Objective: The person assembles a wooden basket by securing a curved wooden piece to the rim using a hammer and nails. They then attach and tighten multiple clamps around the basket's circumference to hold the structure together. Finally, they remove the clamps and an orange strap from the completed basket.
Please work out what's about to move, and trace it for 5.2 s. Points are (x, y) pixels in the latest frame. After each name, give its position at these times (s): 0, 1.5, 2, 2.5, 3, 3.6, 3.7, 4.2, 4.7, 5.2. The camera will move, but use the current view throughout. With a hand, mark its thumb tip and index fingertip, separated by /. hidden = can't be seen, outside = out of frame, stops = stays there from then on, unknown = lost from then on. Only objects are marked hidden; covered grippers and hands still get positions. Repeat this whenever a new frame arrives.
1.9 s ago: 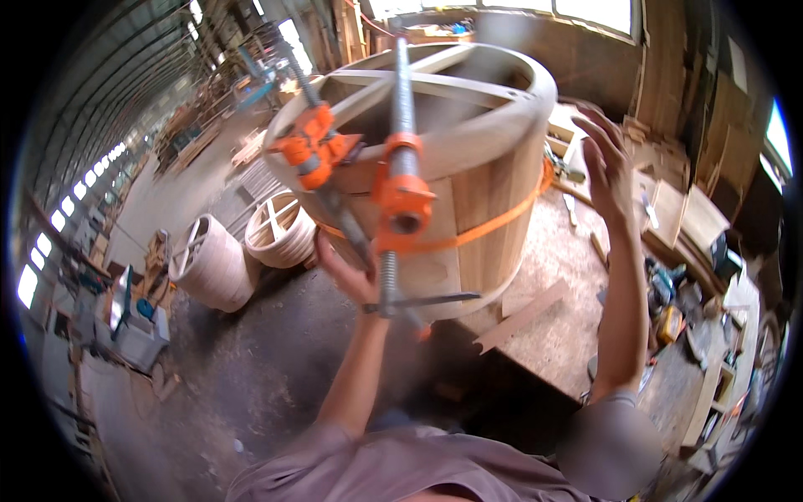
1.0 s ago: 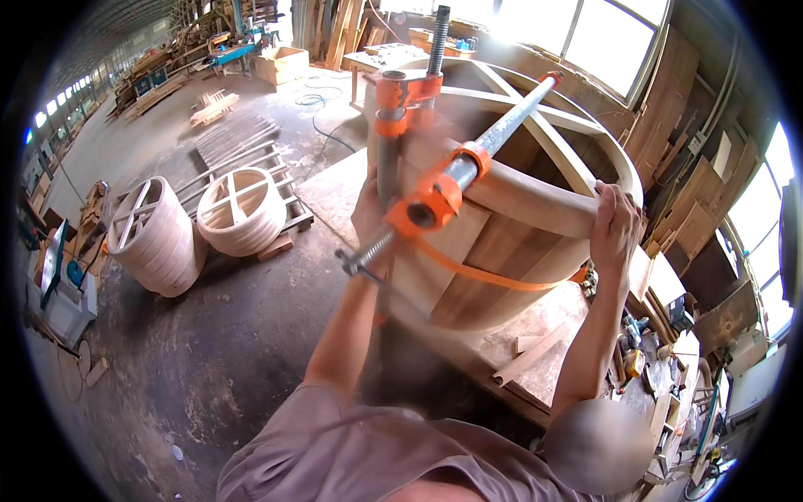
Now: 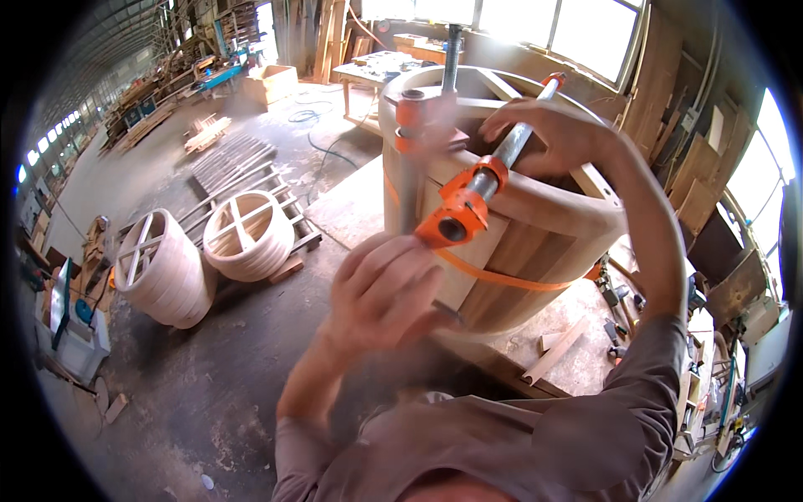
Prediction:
steel pipe clamp with orange jaws: (499, 161) hidden (600, 409) (583, 342) (597, 297) (606, 306) (605, 304) (583, 315) (577, 322) (572, 320)
left hand: (434, 290)/(424, 275) (393, 338)/(396, 334) (437, 379)/(441, 383) (457, 357)/(468, 361) (456, 347)/(466, 351) (469, 384)/(471, 372) (470, 386)/(473, 372) (473, 371)/(473, 358) (468, 377)/(467, 363) (465, 376)/(467, 360)

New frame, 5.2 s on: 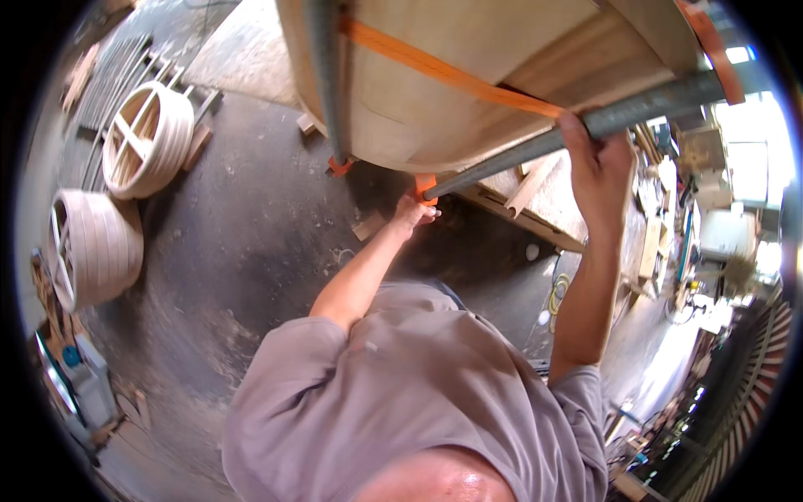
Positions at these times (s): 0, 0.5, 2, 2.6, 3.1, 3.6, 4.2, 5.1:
steel pipe clamp with orange jaws: (552, 141) (531, 111) (549, 161) (592, 138) (576, 140) (579, 132) (491, 110) (687, 128)
left hand: (432, 211)/(429, 189) (430, 208)/(426, 194) (430, 212)/(427, 189) (422, 212)/(418, 187) (423, 210)/(419, 185) (423, 213)/(417, 186) (407, 203)/(404, 188) (692, 121)/(711, 46)
right hand: (566, 117)/(572, 120) (708, 129)/(739, 101) unknown

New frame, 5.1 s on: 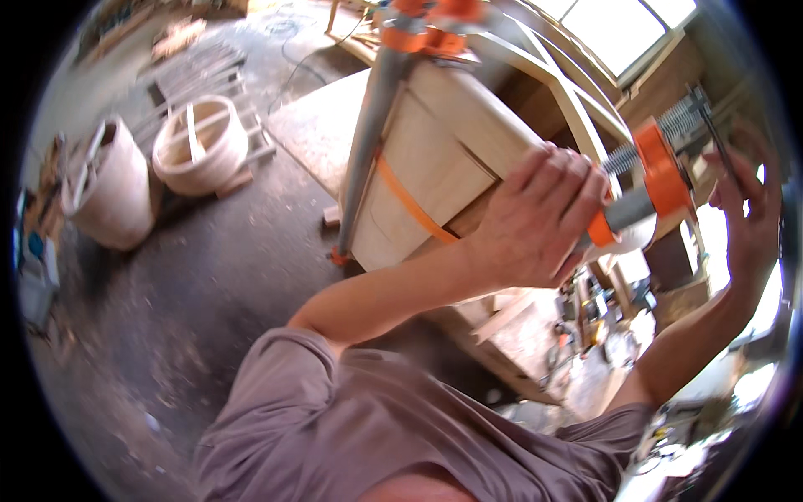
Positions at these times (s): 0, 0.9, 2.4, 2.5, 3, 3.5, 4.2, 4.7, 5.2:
steel pipe clamp with orange jaws: (587, 238) (578, 230) (524, 255) (522, 255) (521, 256) (520, 263) (552, 271) (533, 267) (513, 262)
left hand: (586, 230)/(597, 171) (579, 213)/(582, 169) (464, 160)/(489, 97) (463, 160)/(491, 98) (474, 166)/(496, 112) (528, 195)/(523, 138) (526, 195)/(536, 145) (523, 193)/(522, 138) (536, 197)/(540, 144)
right hand: (720, 172)/(728, 137) (672, 74)/(659, 64) (691, 99)/(681, 86) (692, 101)/(684, 81) (712, 192)/(705, 133) (738, 178)/(717, 136) (706, 119)/(685, 87) (695, 72)/(684, 116) (707, 134)/(687, 134)

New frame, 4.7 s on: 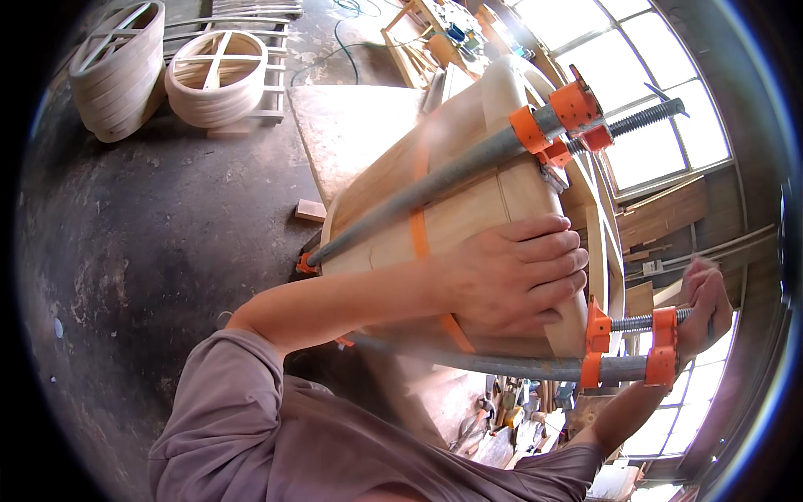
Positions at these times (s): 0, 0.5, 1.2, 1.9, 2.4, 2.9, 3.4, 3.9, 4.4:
steel pipe clamp with orange jaws: (514, 368) (506, 363) (495, 374) (523, 363) (521, 383) (488, 358) (482, 357) (496, 348) (528, 371)
left hand: (550, 315)/(576, 273) (556, 321)/(581, 280) (557, 332)/(570, 298) (560, 306)/(580, 270) (565, 325)/(574, 298) (490, 107)/(532, 81) (490, 108)/(534, 103) (469, 74)/(492, 59) (433, 362)/(457, 340)
right hand: (720, 273)/(692, 297) (705, 326)/(686, 310) (690, 308)/(684, 346) (719, 330)/(692, 346) (713, 291)/(708, 329) (674, 317)/(683, 340) (679, 321)/(685, 349) (692, 311)/(675, 341) (698, 306)/(709, 261)

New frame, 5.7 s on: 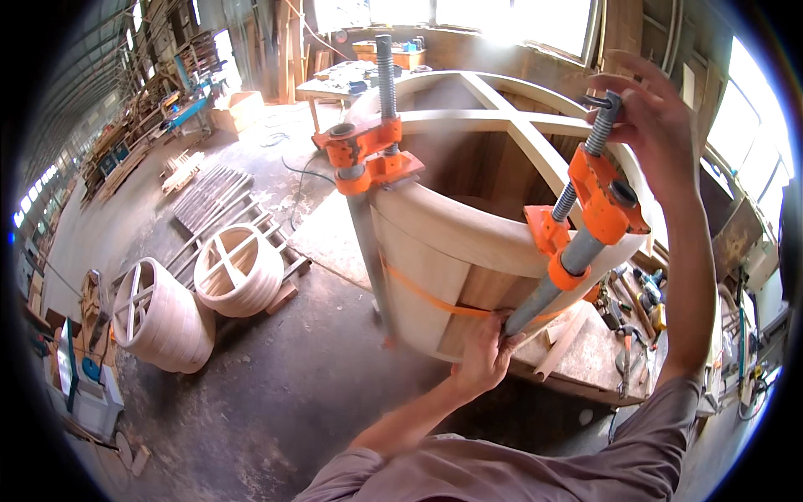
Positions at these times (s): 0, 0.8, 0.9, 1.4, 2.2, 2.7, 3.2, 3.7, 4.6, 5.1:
steel pipe clamp with orange jaws: (533, 305) (490, 347) (497, 369) (493, 468) outside (534, 501) (524, 501) (520, 492) stops
steel pipe clamp with orange jaws: (369, 251) (369, 251) (369, 251) (369, 251) (369, 251) (369, 251) (369, 251) (369, 251) (376, 270) (399, 240)
left hand: (518, 333)/(511, 315) (473, 393)/(467, 389) (466, 406)/(462, 406) (489, 475)/(484, 466) (412, 466)/(406, 467) (441, 499)/(435, 497) (426, 501)/(420, 498) (422, 498)/(417, 494) (395, 327)/(382, 311) (407, 299)/(393, 285)
right hand: (621, 95)/(599, 75) (617, 306)/(602, 268) (610, 345)/(599, 313) (512, 470)/(518, 468) outside outside outside (523, 496)/(523, 495) (402, 57)/(417, 38) (353, 44)/(376, 30)

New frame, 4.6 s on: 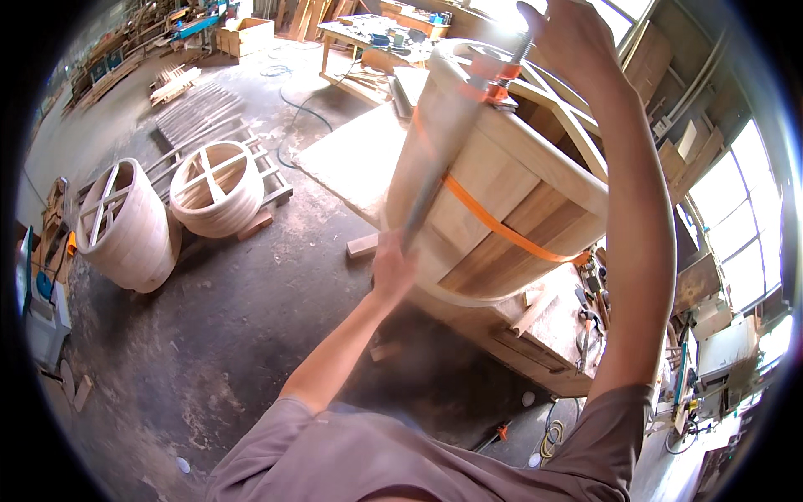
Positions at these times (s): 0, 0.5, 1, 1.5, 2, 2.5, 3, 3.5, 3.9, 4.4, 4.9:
steel pipe clamp with orange jaws: (433, 182) (460, 170) (466, 193) (430, 223) (405, 361) (381, 447) (385, 490) (438, 498) (450, 492) (440, 485) (440, 485)
left hand: (413, 249)/(403, 232) (429, 226)/(418, 211) (449, 224)/(437, 220) (423, 255)/(412, 253) (373, 355)/(370, 347) (372, 443)/(375, 440) (383, 444)/(385, 440) (360, 407)/(357, 403) (378, 435)/(378, 429) (413, 410)/(412, 400) (543, 260)/(547, 244)
right hand: (530, 31)/(539, 24) (482, 2)/(499, 1) (585, 51)/(571, 41) (566, 53)/(554, 31) (449, 372)/(470, 349) (393, 478)/(402, 476) outside outside outside (423, 500)/(422, 499) (442, 488)/(441, 487)

